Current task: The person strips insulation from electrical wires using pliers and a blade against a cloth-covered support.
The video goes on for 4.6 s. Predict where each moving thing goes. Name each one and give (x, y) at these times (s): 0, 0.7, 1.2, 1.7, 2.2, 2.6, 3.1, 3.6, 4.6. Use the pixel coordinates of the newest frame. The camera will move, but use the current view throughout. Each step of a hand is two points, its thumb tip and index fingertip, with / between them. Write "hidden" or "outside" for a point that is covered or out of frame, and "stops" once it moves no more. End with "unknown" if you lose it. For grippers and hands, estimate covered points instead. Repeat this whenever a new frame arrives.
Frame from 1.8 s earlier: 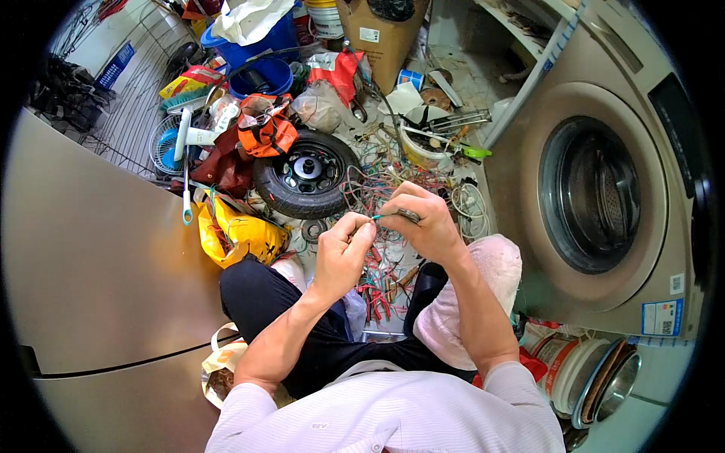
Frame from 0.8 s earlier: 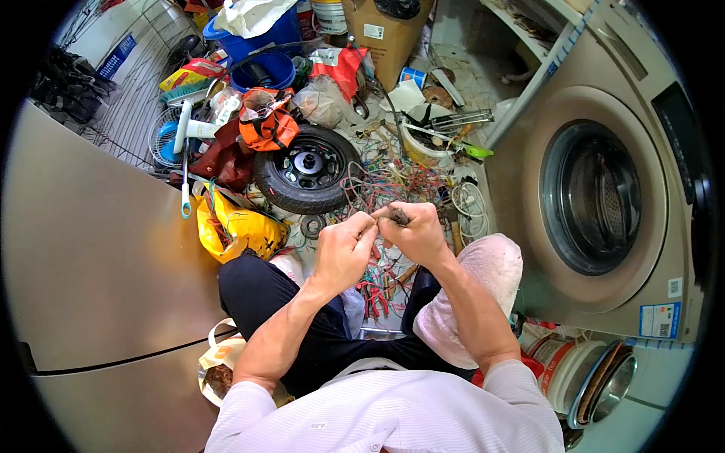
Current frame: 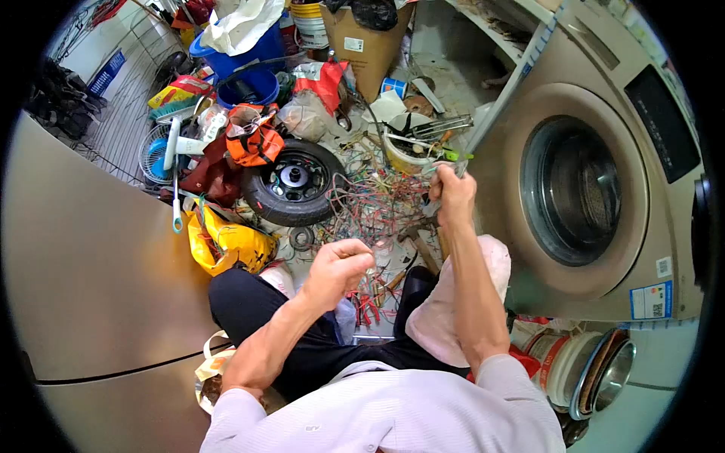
metal utility knife: (449, 181) (382, 212) (388, 217) (379, 226) (388, 229) (390, 229) (408, 202) (370, 215) (336, 229)
short green wire: (377, 248) (349, 227) (357, 224) (357, 227) (360, 225) (356, 226) (305, 184) (340, 201) (316, 222)
bundle of bare copper wire: hidden (335, 258) (336, 252) (335, 258) (335, 264) (323, 255) (307, 243) (325, 257) hidden
left hand: (372, 265)/(373, 270) (340, 239)/(337, 248) (342, 220)/(334, 239) (343, 226)/(329, 246) (326, 227)/(307, 248) (318, 222)/(299, 244) (294, 213)/(277, 232) (321, 229)/(299, 246) (285, 169)/(281, 196)
right hand: (441, 165)/(438, 175) (365, 230)/(357, 224) (370, 227)/(369, 218) (370, 230)/(372, 222) (377, 229)/(377, 221) (372, 232)/(376, 227) (384, 203)/(378, 192) (356, 225)/(348, 210) (317, 232)/(317, 242)

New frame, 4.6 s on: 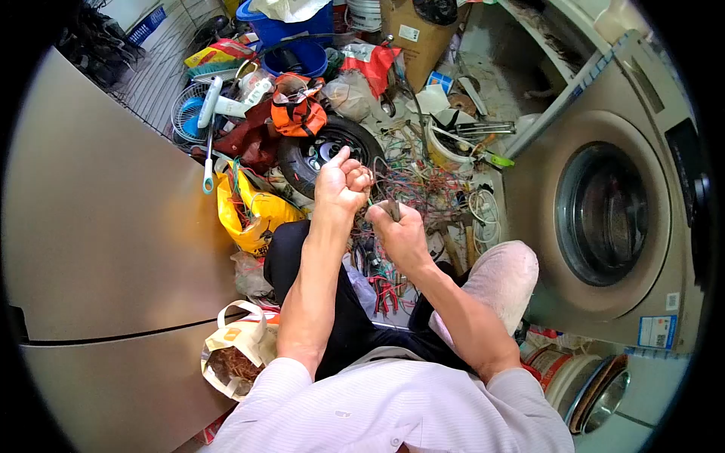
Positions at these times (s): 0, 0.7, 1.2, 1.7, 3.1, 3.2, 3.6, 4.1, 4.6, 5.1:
metal utility knife: (392, 211) (403, 224) (436, 207) (441, 215) (517, 191) (524, 193) (457, 203) (441, 223) (445, 217) (453, 210)
short green wire: (370, 200) (377, 209) (409, 201) (413, 214) (422, 220) (420, 207) (420, 203) (420, 214) stops
left hand: (343, 142)/(336, 169) (354, 146)/(352, 166) (384, 201)/(401, 182) (403, 221)/(404, 221) (414, 221)/(415, 226) (407, 212)/(411, 217) (407, 212)/(409, 213) (413, 214)/(413, 212) (416, 216)/(420, 219) (421, 220)/(421, 220)
right hand: (372, 211)/(370, 221) (389, 221)/(389, 224) (416, 208)/(421, 205) (427, 217)/(428, 209) (501, 186)/(499, 186) (522, 181)/(519, 178) (441, 201)/(439, 191) (424, 229)/(424, 222) (426, 214)/(424, 209) (433, 212)/(426, 213)

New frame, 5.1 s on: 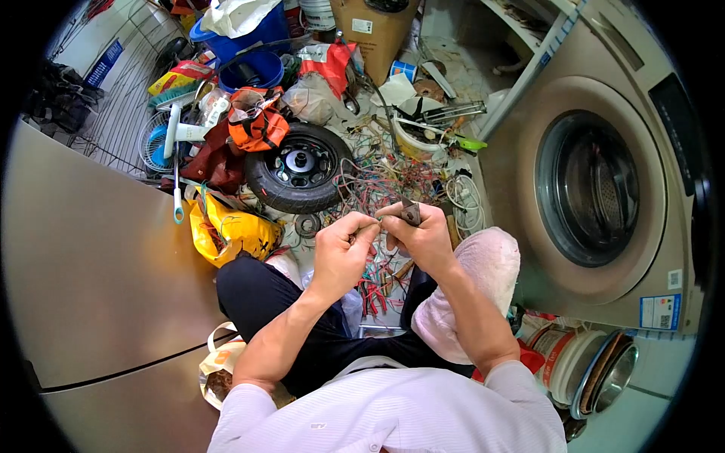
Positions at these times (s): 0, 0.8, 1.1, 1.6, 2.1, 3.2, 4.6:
metal utility knife: (410, 213) (485, 181) (432, 185) (409, 217) (408, 217) (398, 214) (371, 221)
short green wire: (379, 222) (365, 219) (365, 229) (372, 217) (373, 222) (379, 220) hidden
bundle of bare copper wire: hidden hidden hidden hidden (346, 231) hidden (328, 222)
left hand: (375, 229)/(376, 229) (354, 230)/(359, 231) (357, 231)/(361, 236) (356, 220)/(359, 226) (369, 226)/(374, 212) (376, 229)/(378, 230) (309, 195)/(326, 203)
right hand: (387, 218)/(380, 220) (474, 170)/(473, 169) (407, 181)/(400, 178) (387, 221)/(389, 212) (384, 227)/(384, 228) (387, 217)/(390, 213) (349, 233)/(349, 233)

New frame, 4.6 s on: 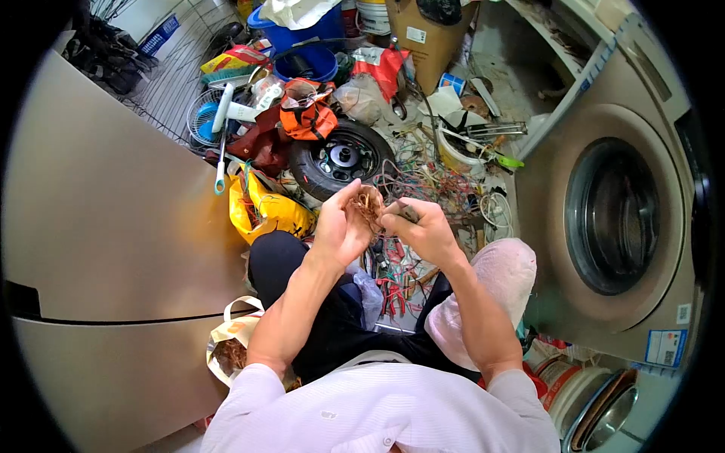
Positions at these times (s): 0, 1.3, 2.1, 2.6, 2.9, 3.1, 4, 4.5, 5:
metal utility knife: (408, 213) (396, 214) (429, 197) hidden hidden hidden (499, 170) (496, 164) (491, 159)
bundle of bare copper wire: (367, 208) (302, 235) hidden hidden hidden hidden hidden hidden hidden
left hand: (353, 181)/(368, 191) (292, 219)/(291, 203) (208, 304)/(196, 294) (354, 187)/(347, 176) (352, 197)/(349, 195) (372, 204)/(366, 201) (385, 230)/(382, 225) (392, 232)/(389, 232) (386, 215)/(382, 217)
right hand: (386, 221)/(385, 222) (376, 215)/(371, 219) (406, 200)/(406, 207) (454, 119)/(451, 116) (445, 120)/(446, 118) (438, 122)/(441, 120) (494, 176)/(499, 181) (492, 172)/(496, 175) (491, 172)/(496, 170)

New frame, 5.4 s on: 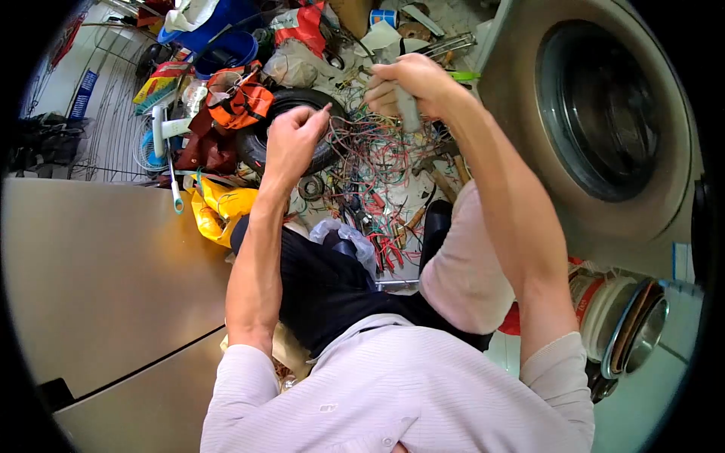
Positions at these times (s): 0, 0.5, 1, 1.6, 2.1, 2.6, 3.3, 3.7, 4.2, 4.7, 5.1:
metal utility knife: (404, 102) (407, 115) (433, 117) (444, 82) (419, 47) (389, 48) (380, 85) (411, 77) (440, 65) (426, 67) (425, 71)
long red wire: (336, 123) (390, 142) (417, 155) (401, 167) (403, 95) (375, 86) (371, 120) (390, 134) (402, 149) (414, 102) (413, 108)
left hand: (325, 114)/(319, 131) (395, 143)/(381, 154) (406, 183)/(401, 189) (359, 249)/(360, 252) (349, 167)/(337, 145) (374, 89)/(384, 103) (367, 132)/(369, 146) (379, 183)/(378, 192) (373, 231)/(374, 235) (408, 117)/(397, 105) (409, 119)/(414, 131)
right hand: (371, 65)/(369, 85) (395, 66)/(388, 71) (430, 80)/(424, 79) (446, 53)/(444, 51) (409, 12)/(406, 19) (379, 35)/(376, 45) (374, 61)/(369, 67) (402, 53)/(400, 57) (435, 42)/(430, 48) (416, 34)/(411, 47) (417, 45)/(414, 53)

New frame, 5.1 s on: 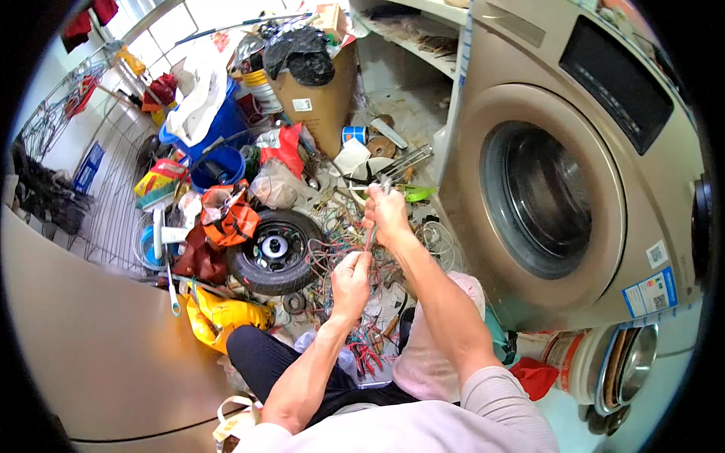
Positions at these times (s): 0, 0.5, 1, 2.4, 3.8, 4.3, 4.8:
metal utility knife: (378, 208) (403, 187) (350, 250) (351, 265) (415, 196) (362, 230) (373, 225)
long red wire: (369, 243) (361, 260) (334, 238) (296, 257) (360, 287) (351, 259) (361, 255)
left hand: (366, 255)/(371, 263) (347, 295)/(351, 306) (331, 264)/(341, 273) (338, 271)/(343, 284) (316, 357)/(314, 361) (358, 260)/(357, 253) (360, 262)/(362, 269)
right hand: (371, 185)/(368, 194) (401, 161)/(395, 168) (336, 222)/(331, 231) (332, 239)/(328, 248) (414, 170)/(409, 174) (353, 207)/(351, 214) (366, 202)/(363, 208)

